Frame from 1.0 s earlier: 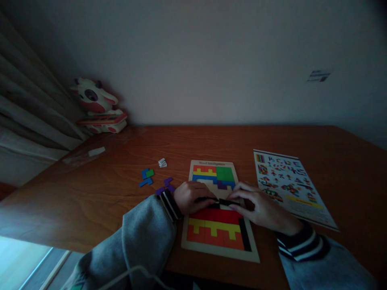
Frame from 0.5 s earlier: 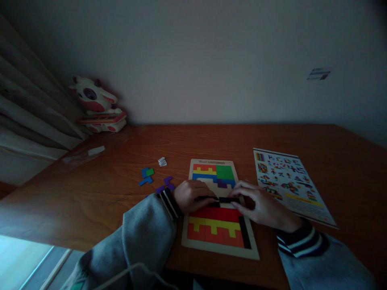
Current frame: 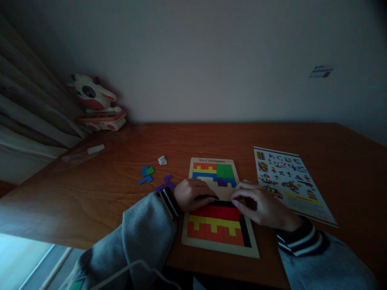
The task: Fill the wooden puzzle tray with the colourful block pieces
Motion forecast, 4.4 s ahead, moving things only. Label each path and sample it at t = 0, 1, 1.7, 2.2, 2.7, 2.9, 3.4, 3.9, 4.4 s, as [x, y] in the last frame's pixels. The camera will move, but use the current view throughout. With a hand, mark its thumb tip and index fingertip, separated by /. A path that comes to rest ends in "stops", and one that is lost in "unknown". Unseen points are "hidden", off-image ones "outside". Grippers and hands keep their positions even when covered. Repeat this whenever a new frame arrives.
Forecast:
black puzzle piece: [207, 199] [205, 179] [217, 172] [230, 165] [228, 167] stops
black puzzle piece: hidden [205, 171] [222, 168] [236, 162] [233, 164] stops
blue puzzle piece: [145, 170] [145, 170] [145, 170] [145, 170] [153, 177] [153, 176] [152, 170] [156, 173] hidden
green square puzzle piece: [150, 170] [150, 170] [150, 170] [150, 170] [156, 174] [156, 174] [154, 171] [155, 170] [158, 176]
left hand: [215, 201]/[217, 198] [206, 175]/[206, 172] [195, 167]/[196, 163] [149, 177]/[151, 166] [153, 183]/[155, 173] [151, 177]/[155, 175] [148, 169]/[150, 167] [156, 176]/[158, 171] [153, 174]/[157, 169]
right hand: [235, 202]/[232, 204] [221, 186]/[219, 184] [218, 177]/[218, 177] [231, 170]/[231, 171] [228, 172]/[229, 173] stops

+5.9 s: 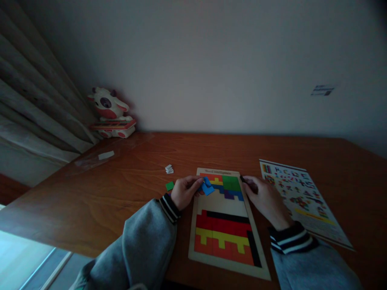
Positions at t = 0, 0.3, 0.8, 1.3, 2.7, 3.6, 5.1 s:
black puzzle piece: [244, 180] [245, 180] [241, 179] [231, 181] [260, 191] stops
black puzzle piece: hidden hidden [240, 172] [230, 175] hidden hidden hidden
blue puzzle piece: [209, 190] [208, 190] [205, 184] [209, 183] [238, 183] [239, 182] [243, 178]
blue puzzle piece: [206, 183] [205, 182] [200, 173] [201, 175] [196, 175] [197, 176] [178, 162]
left hand: [204, 180]/[206, 181] [204, 180]/[205, 180] [200, 176]/[199, 173] [204, 182]/[200, 176] [199, 178]/[194, 170] [202, 185]/[198, 171] [175, 163]/[177, 162]
right hand: [245, 184]/[243, 180] [247, 183]/[245, 178] [243, 181]/[239, 176] [235, 186]/[233, 172] [245, 186]/[240, 179] [245, 185]/[243, 177] [248, 182]/[244, 183]

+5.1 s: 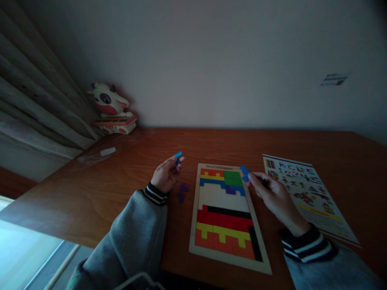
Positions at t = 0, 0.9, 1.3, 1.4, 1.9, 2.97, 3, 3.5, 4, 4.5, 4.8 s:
black puzzle piece: [264, 184] [264, 184] [263, 185] [264, 185] [262, 186] [265, 188] [265, 188] [266, 207] [262, 213] [263, 208] [259, 209]
blue puzzle piece: [245, 173] [241, 173] [242, 174] [242, 174] [243, 178] [244, 182] [244, 182] [242, 201] [242, 209] [245, 210] [240, 210]
blue puzzle piece: [178, 157] [199, 173] [199, 172] [199, 172] [196, 174] [205, 185] [205, 185] [205, 185] [206, 186] [204, 184] [181, 166]
left hand: [176, 159]/[178, 157] [197, 173]/[196, 168] [200, 177]/[197, 170] [199, 177]/[198, 169] [200, 179]/[198, 169] [203, 186]/[201, 180] [203, 186]/[201, 180] [204, 187]/[202, 180] [204, 187]/[202, 181] [202, 184]/[199, 178] [179, 167]/[177, 163]
right hand: [250, 177]/[246, 178] [247, 179]/[244, 174] [247, 179]/[244, 175] [247, 180]/[244, 176] [247, 183]/[241, 172] [247, 183]/[245, 180] [247, 184]/[245, 180] [246, 202]/[245, 196] [247, 209]/[244, 206] [252, 203]/[250, 196] [248, 203]/[245, 196]

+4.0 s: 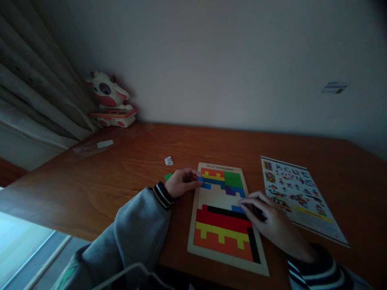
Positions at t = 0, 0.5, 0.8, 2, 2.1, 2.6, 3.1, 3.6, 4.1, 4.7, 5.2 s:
black puzzle piece: [258, 213] [259, 208] [255, 208] [263, 181] [263, 181] [263, 179] [263, 180] [259, 183] [254, 186] [258, 178] [263, 183]
blue puzzle piece: [204, 184] [203, 181] [181, 163] [241, 167] [241, 167] [242, 166] [241, 166] [236, 172] [214, 178] [214, 192] [206, 181]
purple puzzle piece: [180, 189] [180, 189] [180, 189] [182, 186] [187, 183] [234, 200] [235, 198] stops
left hand: [203, 185]/[201, 178] [201, 181]/[198, 175] [179, 163]/[176, 159] [186, 185]/[189, 179] [192, 185]/[194, 179] [241, 203]/[239, 201] [239, 217]/[240, 208] [228, 185]/[229, 175] [215, 182]/[214, 174] [213, 191]/[211, 187] [207, 180]/[205, 177]
right hand: [244, 208]/[240, 205] [249, 203]/[247, 196] [245, 202]/[242, 195] [248, 174]/[244, 174] [248, 173]/[245, 173] [249, 173]/[245, 172] [249, 173]/[244, 172] [244, 177]/[238, 177] [251, 175]/[244, 178] [261, 173]/[259, 168] [259, 172]/[260, 165]

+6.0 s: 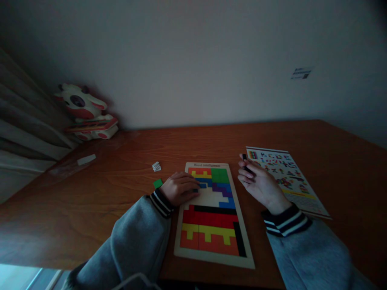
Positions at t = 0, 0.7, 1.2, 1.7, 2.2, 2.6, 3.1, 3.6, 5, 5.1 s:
black puzzle piece: [249, 169] [248, 169] [248, 170] [247, 169] [248, 171] [229, 169] [207, 199] [202, 210] [206, 209] [206, 209]
black puzzle piece: [244, 157] [244, 157] [244, 157] [243, 158] [242, 158] [241, 173] [220, 197] [217, 204] [223, 202] [223, 202]
blue puzzle piece: [199, 188] [200, 187] [198, 189] [193, 198] [193, 193] [190, 197] [189, 204] [190, 204] hidden hidden
left hand: [198, 193]/[200, 188] [197, 193]/[200, 184] [194, 196]/[199, 193] [184, 207]/[192, 206] [186, 209]/[192, 202] [187, 211]/[190, 206] [188, 217]/[188, 214] [189, 217]/[188, 214] [198, 225]/[205, 213] [198, 226]/[204, 214]
right hand: [244, 163]/[246, 159] [244, 163]/[245, 158] [244, 164]/[244, 159] [243, 164]/[243, 159] [242, 164]/[241, 160] [228, 171]/[225, 173] [208, 199]/[207, 198] [205, 206]/[205, 207] [211, 207]/[208, 206] [211, 207]/[207, 202]

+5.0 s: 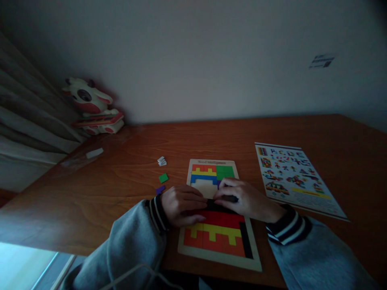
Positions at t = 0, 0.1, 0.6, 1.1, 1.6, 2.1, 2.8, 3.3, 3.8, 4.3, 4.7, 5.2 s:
black puzzle piece: [230, 199] [230, 199] [224, 172] [199, 183] [206, 186] [205, 184] [206, 182] [210, 183] stops
left hand: [204, 221]/[211, 209] [204, 221]/[210, 210] [192, 186]/[195, 185] [192, 186]/[195, 186] [197, 198]/[201, 193] [198, 200]/[200, 190] [198, 202]/[202, 186] [205, 206]/[211, 185] [205, 207]/[211, 185] [206, 208]/[211, 186] [204, 204]/[210, 185] [204, 203]/[209, 185]
right hand: [217, 203]/[214, 201] [217, 203]/[213, 198] [224, 176]/[215, 163] [202, 185]/[199, 184] [210, 190]/[207, 185] [211, 186]/[211, 183] [214, 185]/[209, 178] [222, 191]/[220, 185] [222, 188]/[219, 184] [219, 188]/[214, 181] stops

